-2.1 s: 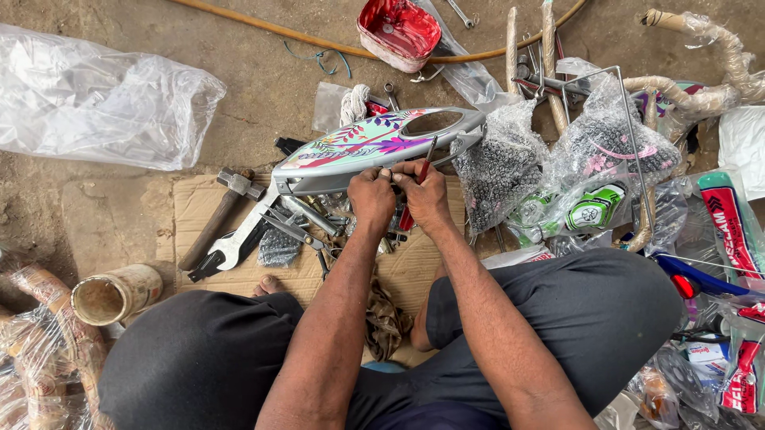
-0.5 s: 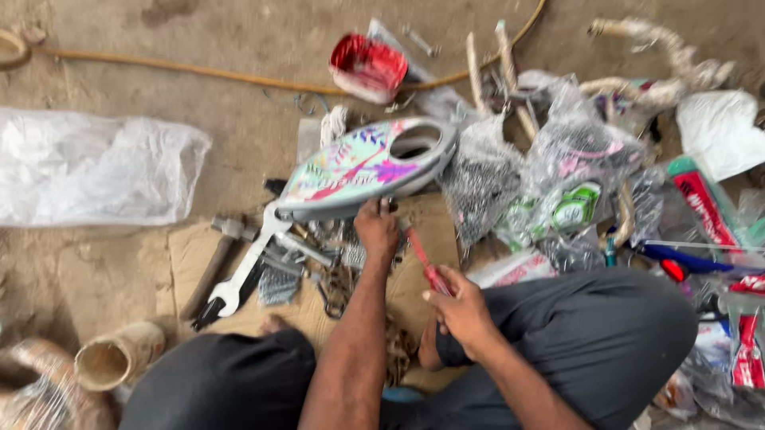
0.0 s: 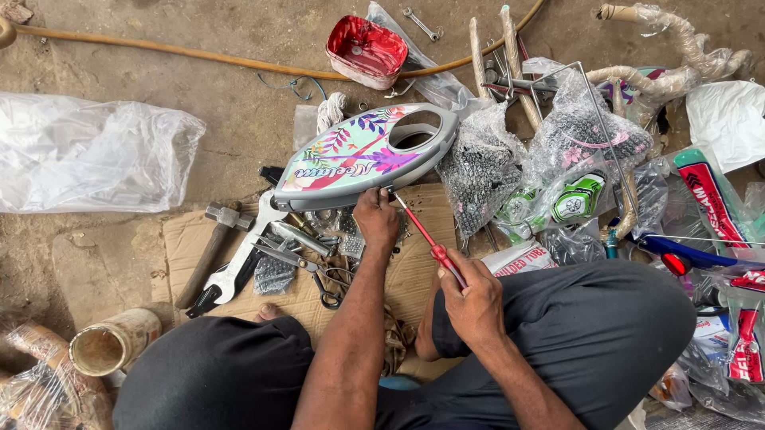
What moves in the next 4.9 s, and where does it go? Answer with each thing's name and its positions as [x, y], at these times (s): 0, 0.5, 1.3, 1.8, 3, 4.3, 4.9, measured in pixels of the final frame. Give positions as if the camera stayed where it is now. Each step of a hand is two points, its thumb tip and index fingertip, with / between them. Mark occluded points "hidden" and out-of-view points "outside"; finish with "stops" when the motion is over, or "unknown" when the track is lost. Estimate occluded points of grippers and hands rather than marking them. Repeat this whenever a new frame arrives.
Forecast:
floral bicycle chain guard: [362, 155] [365, 155] [357, 150] [349, 142] [353, 145] stops
red screwdriver: [429, 241] [427, 238] [438, 242] [424, 235] [415, 224] stops
left hand: [383, 189]/[382, 190] [383, 191]/[381, 189] [371, 178]/[369, 177] [351, 164]/[355, 161] [368, 175]/[370, 173] [381, 177]/[376, 178] [381, 184]/[373, 177]
right hand: [442, 270]/[450, 250] [439, 269]/[447, 248] [447, 265]/[455, 248] [433, 254]/[438, 244] stops

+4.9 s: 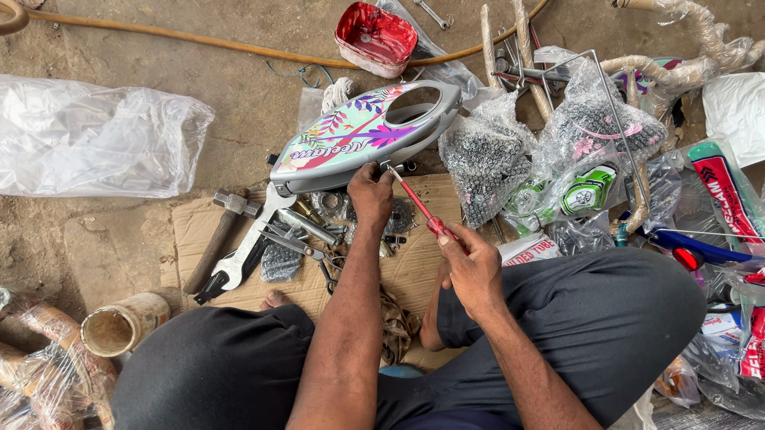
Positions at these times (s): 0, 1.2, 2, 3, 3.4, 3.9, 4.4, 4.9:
red screwdriver: [427, 214] [426, 214] [442, 199] [398, 108] [402, 105] stops
right hand: [442, 239]/[444, 228] [442, 239]/[442, 226] [455, 237]/[456, 212] [387, 159]/[395, 144] [390, 156]/[398, 142] stops

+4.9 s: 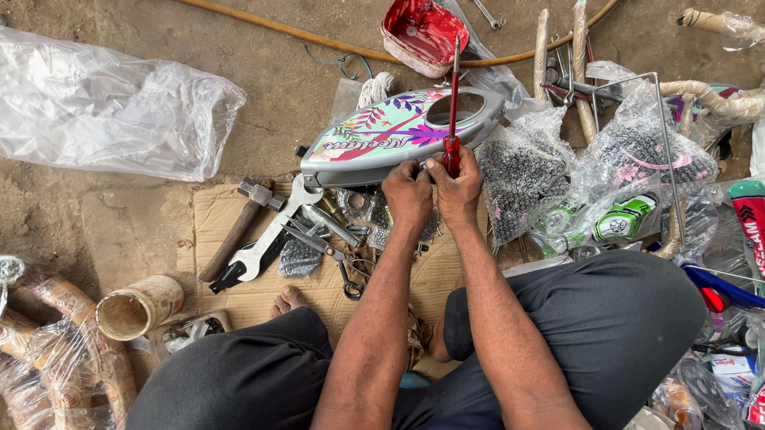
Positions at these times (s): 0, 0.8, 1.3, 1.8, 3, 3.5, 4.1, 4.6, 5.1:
floral bicycle chain guard: [400, 135] [401, 134] [406, 133] [416, 133] [417, 134] [416, 133] [407, 135] stops
red screwdriver: [453, 110] [468, 128] [442, 133] [461, 154] [468, 153] [469, 155] [454, 168] [482, 229] [461, 231]
right hand: [429, 162]/[443, 147] [433, 169]/[447, 156] [430, 169]/[436, 173] [437, 168]/[440, 164] [444, 164]/[443, 163] [444, 162]/[443, 163] [426, 170]/[432, 170] [480, 269]/[497, 234] [465, 272]/[480, 238]

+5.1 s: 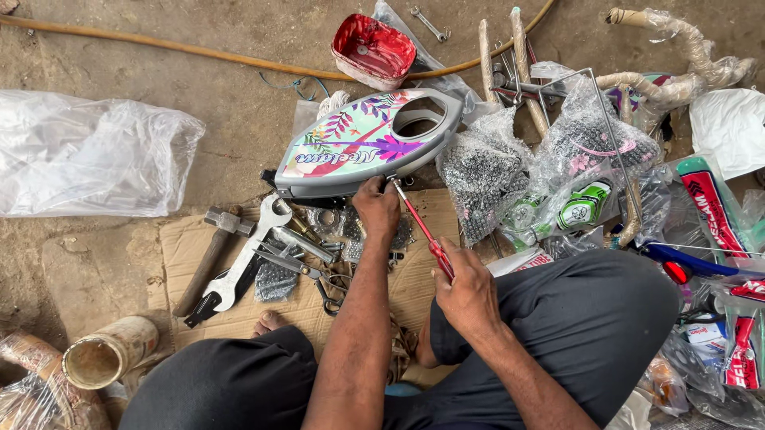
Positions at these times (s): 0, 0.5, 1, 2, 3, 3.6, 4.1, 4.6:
floral bicycle chain guard: [367, 143] [366, 142] [367, 145] [360, 143] [356, 143] [344, 151] [340, 148] [340, 155]
left hand: [389, 183]/[383, 176] [389, 183]/[384, 175] [388, 187]/[386, 179] [385, 185]/[380, 178] [385, 188]/[382, 178] [377, 187]/[373, 179] [373, 187]/[369, 179] [373, 192]/[368, 186]
right hand: [435, 274]/[445, 239] [433, 271]/[441, 238] [441, 254]/[451, 236] [435, 247]/[445, 233] [431, 262]/[439, 245] [440, 256]/[438, 244] stops

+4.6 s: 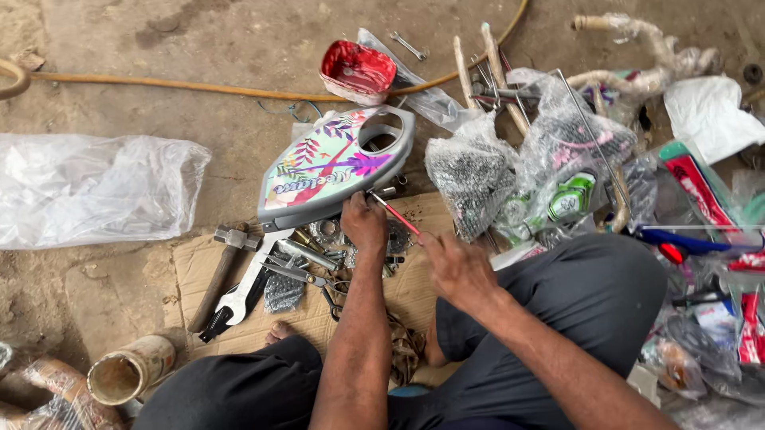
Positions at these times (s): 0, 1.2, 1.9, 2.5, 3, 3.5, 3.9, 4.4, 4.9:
floral bicycle chain guard: [336, 166] [334, 162] [336, 163] [334, 165] [326, 159] [313, 171] [306, 163] [340, 195] [361, 162]
red screwdriver: [414, 231] [416, 234] [407, 230] [401, 231] [403, 236] [365, 305] [382, 284] stops
left hand: [369, 198]/[364, 192] [364, 198]/[359, 191] [364, 194]/[360, 191] [362, 195]/[355, 187] [355, 194]/[350, 184] [322, 165]/[321, 176] [335, 156]/[318, 181] [356, 206]/[325, 203] [327, 158]/[296, 139]
right hand: [434, 244]/[432, 231] [424, 248]/[423, 245] [419, 262]/[412, 238] [413, 255]/[411, 234] [425, 235]/[413, 247] [382, 330]/[370, 306] [429, 204]/[425, 197] [380, 225]/[364, 216] [426, 185]/[413, 180]

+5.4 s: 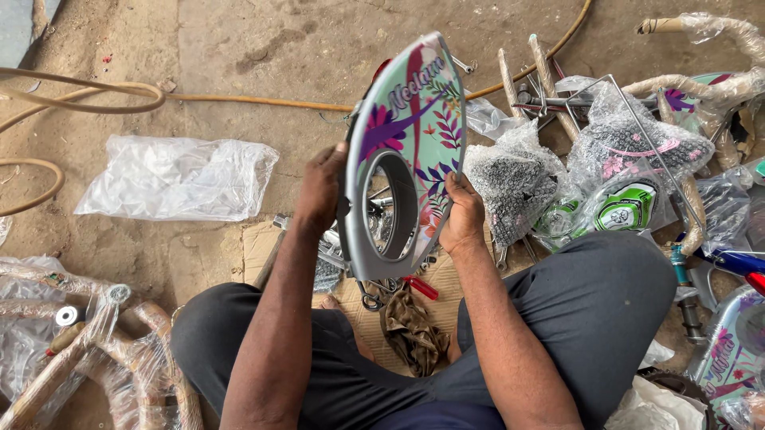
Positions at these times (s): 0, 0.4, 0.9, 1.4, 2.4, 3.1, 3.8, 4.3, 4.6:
floral bicycle chain guard: [404, 155] [395, 155] [312, 187] [335, 184] stops
small clear plastic bag: hidden [396, 237] [396, 237] [396, 237] [411, 231] [416, 230] [422, 149] [371, 135] [366, 126]
small black metal bracket: hidden hidden [420, 240] [420, 240] [420, 240] [427, 242] [422, 241] [430, 136] [401, 147]
left hand: [341, 145]/[358, 151] [360, 153]/[355, 140] [341, 180]/[322, 167] [358, 201]/[351, 191] [409, 238]/[401, 228] [416, 237]/[406, 236] [414, 146]/[410, 129] [361, 116]/[370, 119] [351, 106]/[359, 109]
right hand: [453, 176]/[443, 168] [453, 186]/[451, 174] [445, 225]/[438, 211] [440, 239]/[437, 235] [473, 184]/[439, 194] [421, 233]/[422, 230] [417, 222]/[419, 235] [435, 122]/[431, 131] [402, 143]/[402, 153]

